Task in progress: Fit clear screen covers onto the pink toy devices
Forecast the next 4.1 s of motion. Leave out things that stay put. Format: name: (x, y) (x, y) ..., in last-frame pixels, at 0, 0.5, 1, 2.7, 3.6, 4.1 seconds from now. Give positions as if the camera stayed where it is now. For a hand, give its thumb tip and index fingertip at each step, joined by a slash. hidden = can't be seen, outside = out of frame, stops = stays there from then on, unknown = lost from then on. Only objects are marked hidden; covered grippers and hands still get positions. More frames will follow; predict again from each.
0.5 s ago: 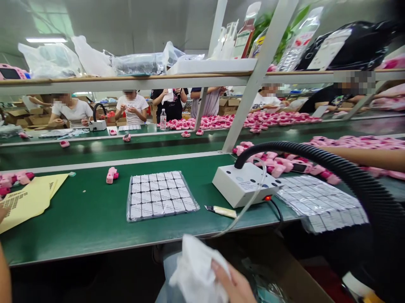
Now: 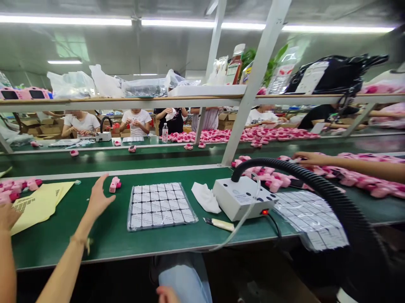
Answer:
pink toy camera: (115, 184) (125, 206) (169, 299) (102, 241) (109, 226) (109, 225)
left hand: (115, 197)/(111, 181) (135, 207)/(128, 200) outside/(156, 264) (103, 244)/(93, 235) (112, 234)/(105, 220) (160, 213)/(165, 204)

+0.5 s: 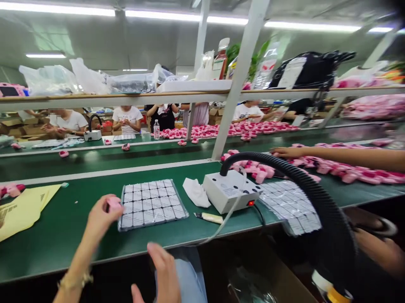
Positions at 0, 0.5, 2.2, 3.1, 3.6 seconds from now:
pink toy camera: (115, 205) (157, 293) (91, 242) (98, 227) (97, 226)
left hand: (124, 205)/(117, 199) outside/(144, 260) (90, 246)/(81, 238) (102, 234)/(94, 221) (151, 209)/(155, 200)

